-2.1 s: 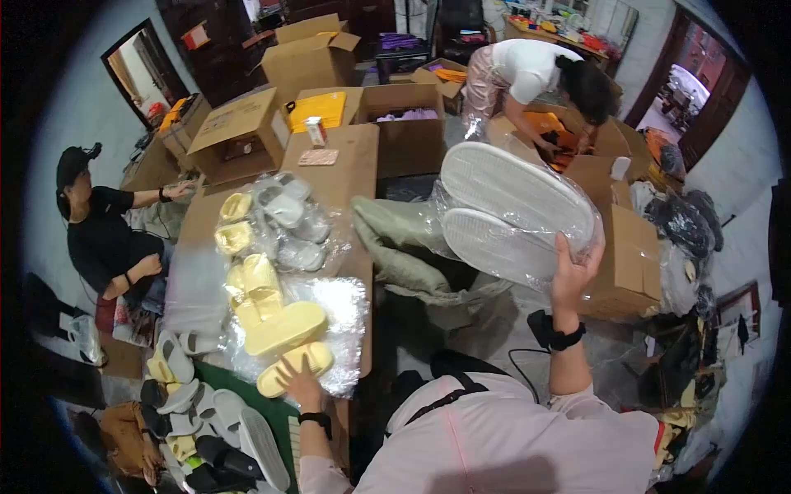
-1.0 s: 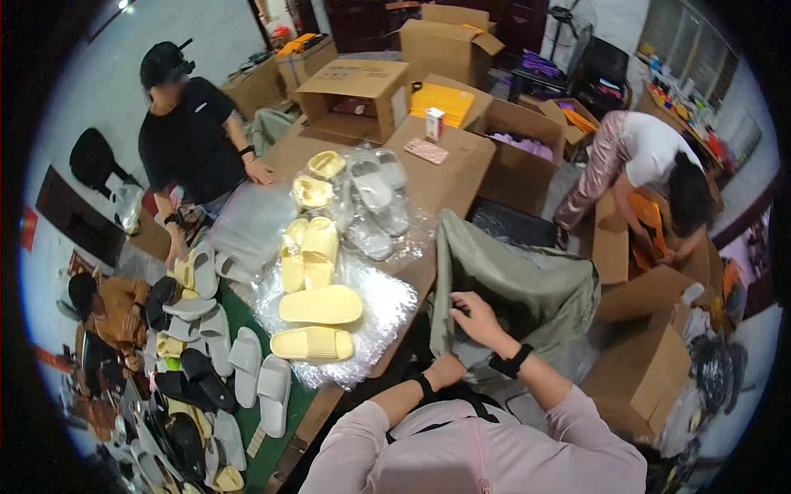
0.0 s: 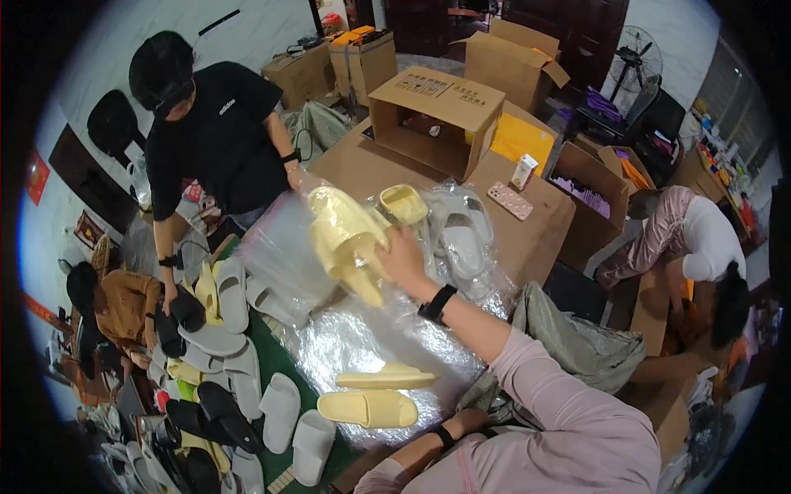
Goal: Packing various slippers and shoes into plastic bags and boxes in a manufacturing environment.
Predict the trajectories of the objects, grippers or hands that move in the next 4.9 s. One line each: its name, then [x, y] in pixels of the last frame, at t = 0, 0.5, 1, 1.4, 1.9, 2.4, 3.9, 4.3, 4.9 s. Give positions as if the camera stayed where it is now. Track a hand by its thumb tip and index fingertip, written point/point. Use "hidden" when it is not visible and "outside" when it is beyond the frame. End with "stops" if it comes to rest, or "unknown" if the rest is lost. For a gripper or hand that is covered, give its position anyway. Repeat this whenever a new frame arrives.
green woven sack: [569, 350] [573, 350] [595, 415] [589, 385] [581, 375] [563, 356] [585, 399] [580, 394] [585, 373]
bagged pair of yellow slippers: [349, 241] [372, 242] [535, 388] [530, 397] [494, 410] [494, 410] hidden hidden hidden
bagged pair of yellow slippers: [402, 204] [401, 196] [562, 334] [602, 399] hidden hidden hidden hidden hidden
bunch of bagged grey slippers: [460, 241] [460, 241] [460, 241] [460, 241] [460, 241] [437, 246] [543, 418] [535, 414] [535, 414]
left hand: [484, 427]/[479, 428] [476, 431]/[473, 430] [500, 425]/[506, 411] [493, 445]/[510, 442] [488, 443]/[486, 443] [472, 439]/[470, 439] [501, 446]/[500, 443] [500, 448]/[503, 443] [532, 457]/[542, 450]
right hand: [379, 249]/[385, 237] [398, 231]/[400, 220] [619, 371]/[630, 343] [564, 403]/[569, 390] [501, 318]/[522, 278] [465, 255]/[482, 246] [556, 416]/[545, 409] [606, 386]/[608, 379] [643, 323]/[635, 325]

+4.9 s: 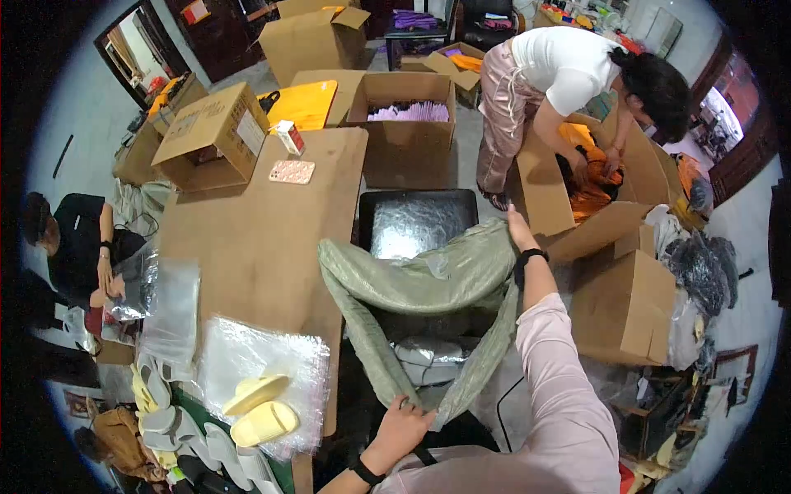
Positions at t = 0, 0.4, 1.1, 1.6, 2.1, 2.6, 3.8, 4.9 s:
green woven sack: [423, 309] [426, 322] [442, 322] [445, 320] [435, 323] [414, 362] [380, 332] [380, 332]
yellow slipper: [265, 424] [265, 424] [265, 424] [265, 424] [265, 424] [265, 424] [258, 391] [255, 387]
yellow slipper: [256, 394] [256, 394] [256, 394] [256, 394] [256, 394] [256, 394] [244, 359] [281, 370]
left hand: [420, 422]/[431, 411] [409, 428]/[427, 413] [404, 425]/[423, 402] [412, 422]/[426, 389] [365, 437]/[367, 414] [338, 461]/[330, 441] [279, 414]/[269, 399] [277, 411]/[279, 403]
right hand: [512, 207]/[511, 211] [523, 242]/[508, 240] [439, 384]/[444, 373] [473, 380]/[485, 369] [464, 367]/[473, 354] [376, 415]/[367, 403] [230, 370]/[253, 359] [272, 399]/[262, 386]

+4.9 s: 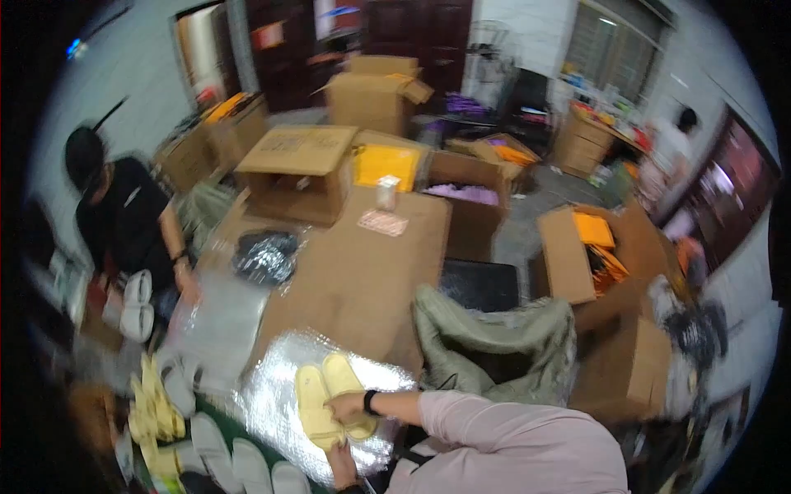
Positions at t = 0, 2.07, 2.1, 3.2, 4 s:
yellow slipper: [316, 405] [401, 385] [402, 387] [405, 401] [397, 399]
yellow slipper: [349, 393] [427, 410] [430, 411] [437, 419] [426, 419]
left hand: [331, 432]/[332, 425] [369, 437]/[362, 428] [369, 437]/[362, 428] [353, 419]/[351, 418] [348, 418]/[345, 412]
right hand: [338, 418]/[325, 405] [420, 385]/[417, 386] [422, 386]/[420, 388] [416, 399]/[418, 402] [405, 398]/[406, 401]

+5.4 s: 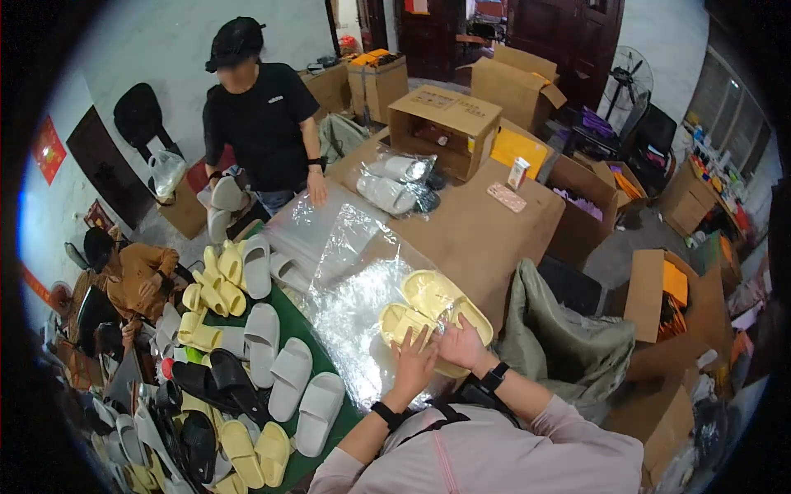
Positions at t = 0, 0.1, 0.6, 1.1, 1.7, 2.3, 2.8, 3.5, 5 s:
yellow slipper: [446, 306] [445, 298] [430, 302] [433, 267] [400, 293] [413, 302] [421, 305] [406, 307] [384, 313]
yellow slipper: [414, 333] [413, 326] [400, 338] [405, 293] [389, 329] [396, 339] [402, 342] [400, 347] [374, 340]
clear plastic bag: [383, 290] [383, 287] [390, 319] [387, 289] [384, 320] [399, 326] [403, 329] [394, 334] [374, 331]
left hand: [437, 354]/[441, 340] [436, 350]/[439, 337] [423, 348]/[429, 332] [405, 345]/[389, 323] [368, 363]/[347, 354] [374, 358]/[372, 350] [383, 363]/[375, 355] [371, 379]/[354, 360] [317, 380]/[324, 374]
right hand: [459, 313]/[438, 319] [458, 309]/[438, 312] [442, 312]/[419, 323] [449, 291]/[428, 295] [405, 311]/[393, 315] [418, 318]/[410, 319] [420, 321]/[418, 327] [410, 330]/[412, 334] [405, 322]/[397, 308]

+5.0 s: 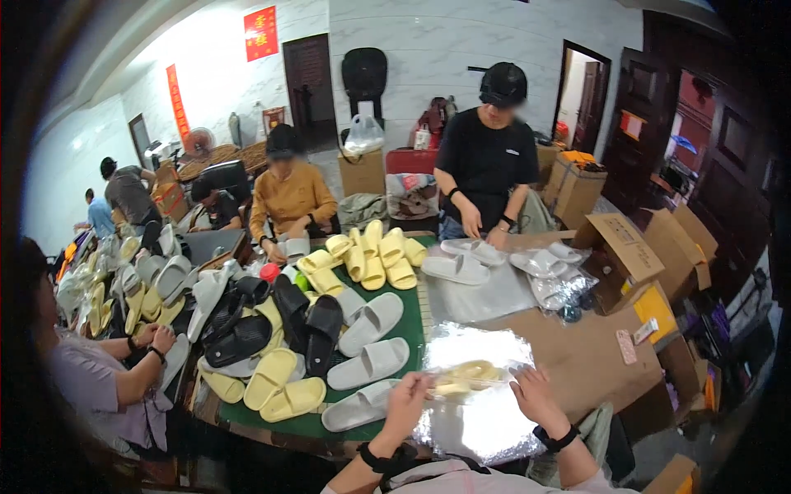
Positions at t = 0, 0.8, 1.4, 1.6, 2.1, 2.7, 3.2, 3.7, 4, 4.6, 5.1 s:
yellow slipper: [476, 373] [468, 421] [584, 337] stops
yellow slipper: [455, 387] [446, 419] [565, 349] stops
clear plastic bag: [470, 379] [457, 420] [574, 352] stops
light grey slipper: [361, 405] [361, 405] [361, 405] [361, 405] [361, 405] [361, 405] [361, 405] [361, 405] [365, 406] [388, 401] [382, 371]
light grey slipper: [368, 363] [368, 363] [368, 363] [368, 363] [368, 363] [368, 363] [368, 363] [368, 363] [368, 363] [372, 372] [380, 347]
left hand: [423, 380]/[431, 380] [492, 415]/[499, 398] outside outside unknown
right hand: [512, 386]/[513, 372] [489, 427]/[490, 398] [557, 382]/[564, 367] [507, 413]/[514, 399] [464, 434]/[468, 423] [463, 440]/[469, 423] [470, 438]/[473, 425] [471, 436]/[472, 424] [473, 441]/[471, 415] [467, 438]/[468, 417] [464, 434]/[468, 416]

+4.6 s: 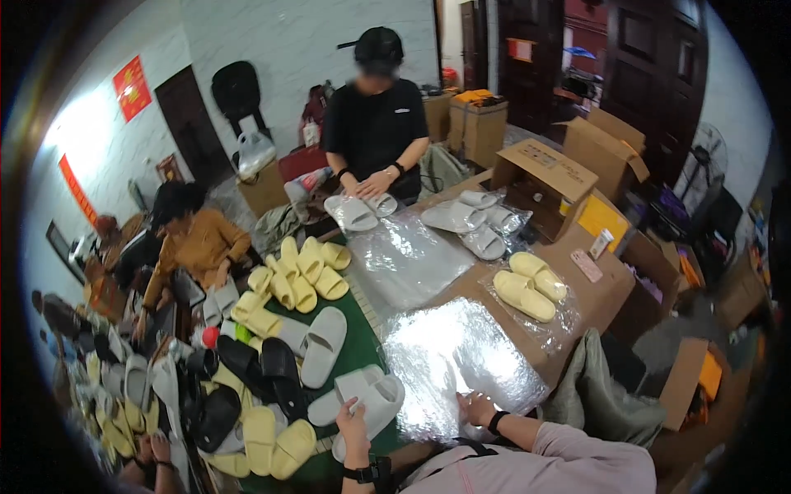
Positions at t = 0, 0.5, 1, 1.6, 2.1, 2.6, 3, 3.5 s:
light grey slipper: [374, 411] [356, 384] [366, 388] [486, 358] [488, 347] [490, 332] [521, 326] [495, 342]
light grey slipper: [345, 394] [342, 365] [352, 376] [482, 375] [504, 370] [488, 360] [501, 351] [469, 362]
left hand: [364, 408]/[353, 397] [357, 374]/[337, 345] [341, 372]/[329, 360] [437, 377]/[431, 362] [459, 372]/[478, 362] [458, 372]/[460, 358] [504, 370]/[468, 350] [459, 375]/[465, 369]
right hand: [468, 414]/[459, 394] [462, 410]/[459, 392] [446, 426]/[442, 410] [460, 406]/[458, 385] [512, 376]/[534, 345] [494, 372]/[479, 366] [512, 354]/[518, 341] [512, 355]/[521, 342]

